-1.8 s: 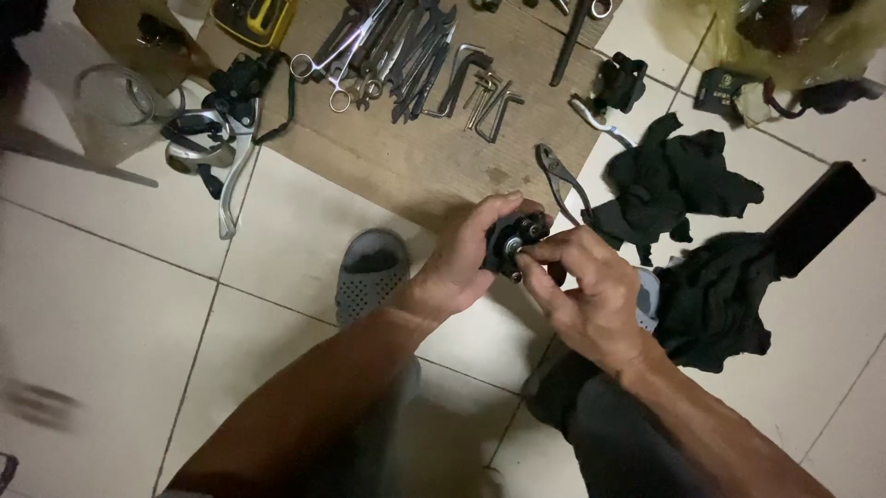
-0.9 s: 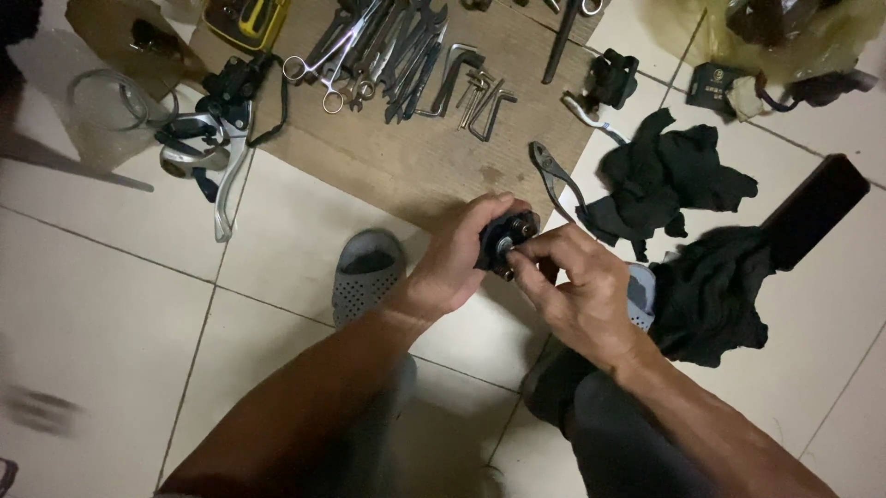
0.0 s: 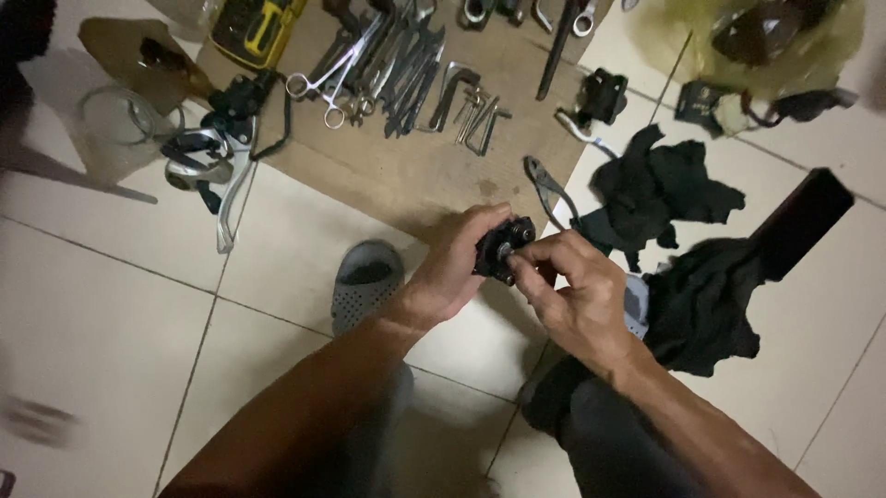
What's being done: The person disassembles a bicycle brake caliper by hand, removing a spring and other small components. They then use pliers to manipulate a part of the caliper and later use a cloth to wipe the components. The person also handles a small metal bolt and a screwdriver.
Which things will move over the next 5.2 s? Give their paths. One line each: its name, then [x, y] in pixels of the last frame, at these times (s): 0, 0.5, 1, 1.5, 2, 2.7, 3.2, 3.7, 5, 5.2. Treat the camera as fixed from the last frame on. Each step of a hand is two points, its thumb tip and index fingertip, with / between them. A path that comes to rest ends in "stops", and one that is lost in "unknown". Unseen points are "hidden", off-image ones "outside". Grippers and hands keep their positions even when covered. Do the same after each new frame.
black bicycle brake caliper: [504, 249] [539, 327] outside outside outside outside outside outside outside outside
left hand: [506, 206]/[515, 232] [531, 291]/[553, 281] outside/[663, 481] outside outside outside outside outside outside outside
right hand: [517, 258]/[520, 259] [570, 355]/[574, 352] outside outside outside outside outside outside outside outside

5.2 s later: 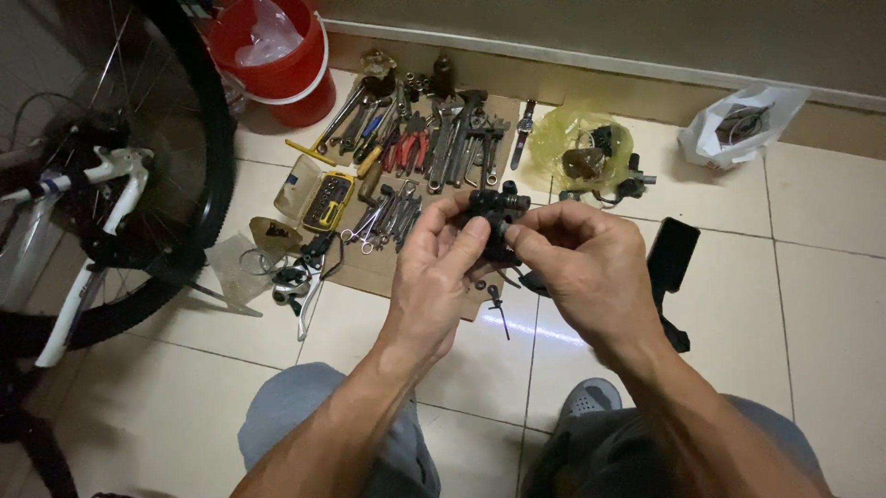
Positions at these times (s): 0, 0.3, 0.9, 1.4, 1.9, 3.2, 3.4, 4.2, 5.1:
left hand: [479, 222]/[479, 200] [458, 210]/[476, 206] [477, 219]/[496, 212] [463, 221]/[486, 205] [473, 229]/[480, 214] [490, 253]/[480, 244] [490, 252]/[480, 241] [490, 248]/[481, 240] [493, 248]/[495, 256]
right hand: [511, 242]/[512, 232] [521, 238]/[519, 225] [511, 241]/[509, 228] [537, 235]/[538, 206] [534, 221]/[518, 215] [517, 244]/[513, 221] [519, 240]/[515, 221] stops

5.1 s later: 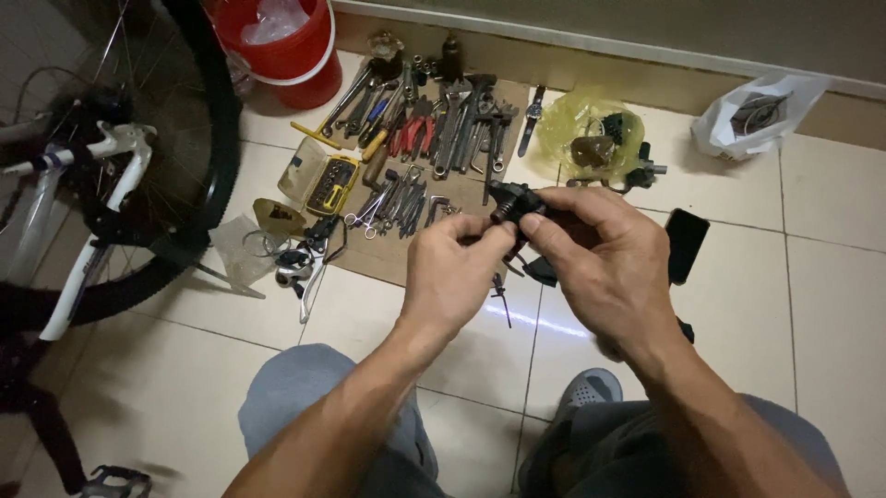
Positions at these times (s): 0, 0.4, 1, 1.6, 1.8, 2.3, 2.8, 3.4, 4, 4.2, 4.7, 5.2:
black bicycle brake caliper: [514, 209] [512, 215] [522, 223] [517, 221] [517, 223] [532, 214] [542, 211] [541, 212] [543, 209] [546, 209] [547, 210] [536, 218]
left hand: [505, 232]/[506, 241] [498, 236]/[497, 248] [487, 225]/[508, 210] [490, 227]/[497, 212] [476, 218]/[493, 209] [496, 232]/[498, 190] [523, 243]/[514, 177] [523, 244]/[515, 178] [531, 245]/[518, 177] [536, 244]/[525, 181] [548, 245]/[531, 182] [518, 230]/[537, 221]
right hand: [534, 228]/[531, 199] [535, 230]/[534, 200] [559, 208]/[545, 195] [539, 224]/[536, 193] [546, 225]/[541, 191] [561, 213]/[555, 186] [577, 214]/[568, 213] [575, 215]/[565, 211] [580, 214]/[573, 211] [583, 213]/[562, 206] [580, 201]/[558, 209] [555, 200]/[544, 221]

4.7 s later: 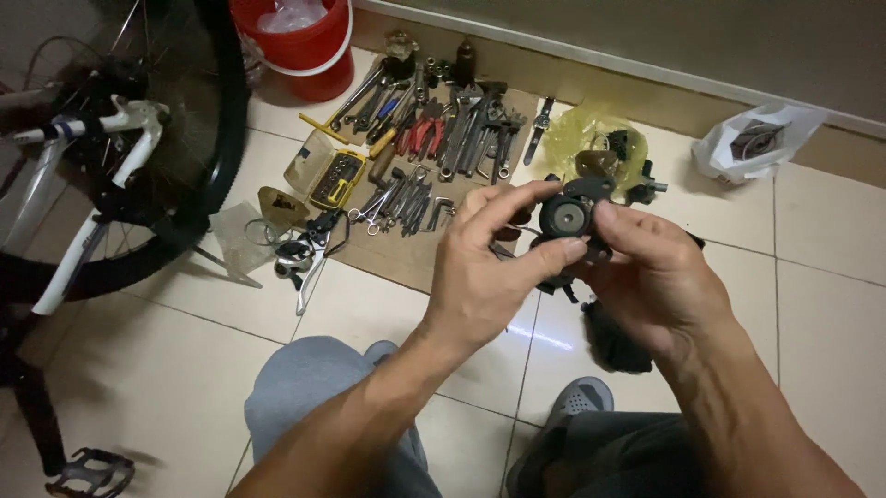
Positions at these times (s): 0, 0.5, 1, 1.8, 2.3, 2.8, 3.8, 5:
black bicycle brake caliper: [572, 219] [557, 226] [502, 193] [471, 240] [471, 236] [473, 235] [467, 263] [457, 262]
thin dark hex key: [515, 318] [515, 318] [515, 318] [506, 283] [501, 262] [484, 209] [473, 201] [454, 189]
left hand: [573, 253]/[558, 190] [541, 237]/[556, 229] [484, 195]/[501, 188] [462, 232]/[464, 240] [466, 228]/[468, 236] [470, 227]/[466, 237] [461, 255]/[466, 261] [449, 261]/[457, 261]
right hand: [604, 212]/[579, 218] [577, 209]/[564, 229] [576, 200]/[555, 206] [502, 301]/[515, 297] [512, 291]/[508, 275] [509, 232]/[505, 232] [484, 227]/[484, 227] [492, 228]/[491, 223]

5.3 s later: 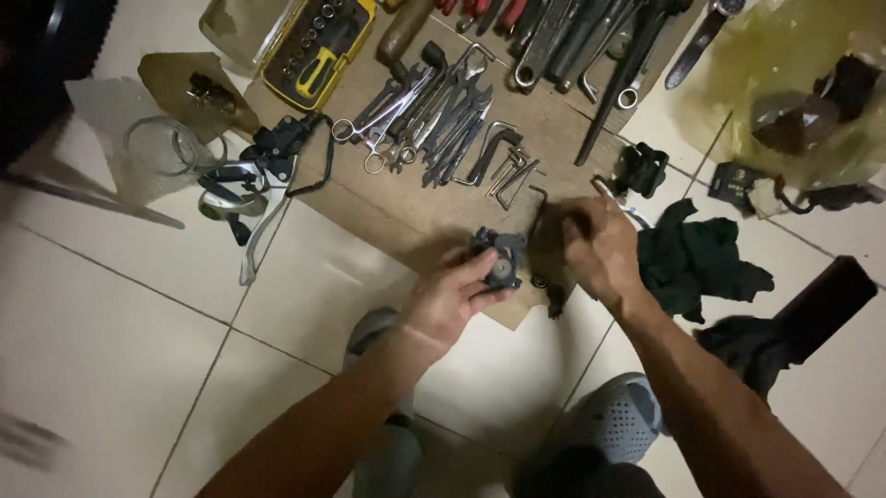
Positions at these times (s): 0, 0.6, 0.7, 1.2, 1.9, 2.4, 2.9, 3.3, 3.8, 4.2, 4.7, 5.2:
black bicycle brake caliper: [500, 260] [527, 249] [527, 247] [525, 246] [519, 244] [522, 251] [521, 264] [508, 276] [513, 274] [514, 256] [525, 260] [535, 266]
thicker dark hex key: [569, 230] [576, 281] [575, 280] [572, 283] [555, 289] [562, 288] [555, 302] [551, 308] [560, 297] [603, 281] [560, 298] [562, 297]
left hand: [494, 248]/[494, 251] [513, 246]/[520, 243] [517, 247]/[521, 244] [519, 246]/[520, 241] [514, 250]/[510, 235] [533, 259]/[512, 248] [529, 282]/[531, 245] [532, 269]/[521, 276] [525, 237]/[515, 263] [506, 212]/[509, 238] [513, 224]/[536, 237] [546, 228]/[535, 243]
right hand: [559, 222]/[554, 211] [599, 304]/[602, 294] [595, 302]/[601, 294] [583, 308]/[594, 300] [569, 323]/[564, 300] [586, 304]/[576, 289] [582, 317]/[564, 308] [578, 309]/[561, 317] [583, 289]/[561, 305] [663, 272]/[631, 278] [563, 290]/[551, 299] [561, 288]/[548, 295]

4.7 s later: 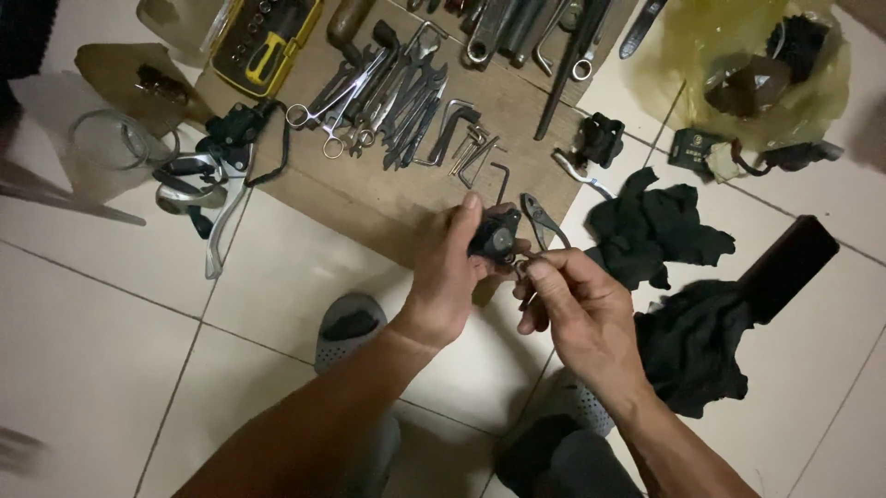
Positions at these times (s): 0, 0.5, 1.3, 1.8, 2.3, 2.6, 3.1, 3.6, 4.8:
black bicycle brake caliper: [496, 235] [504, 240] [499, 243] [497, 251] [498, 258] [512, 271] [505, 263] [494, 270] [490, 251]
thicker dark hex key: [523, 270] [524, 269] [534, 273] [527, 276] [523, 291] [533, 305] [540, 260] [526, 280] [526, 271]
left hand: [480, 199]/[508, 212] [510, 200]/[505, 217] [538, 250]/[511, 260] [531, 266]/[500, 248] [514, 239]/[491, 250] [529, 268]/[503, 265] [500, 243]/[488, 250] [499, 247]/[481, 258] [520, 230]/[487, 265]
right hand: [533, 263]/[522, 273] [530, 261]/[519, 269] [528, 275]/[519, 281] [529, 305]/[520, 308] [535, 303]/[527, 297] [554, 310]/[552, 307] [541, 255]/[539, 244] [524, 265]/[531, 243] [520, 292]/[527, 256]

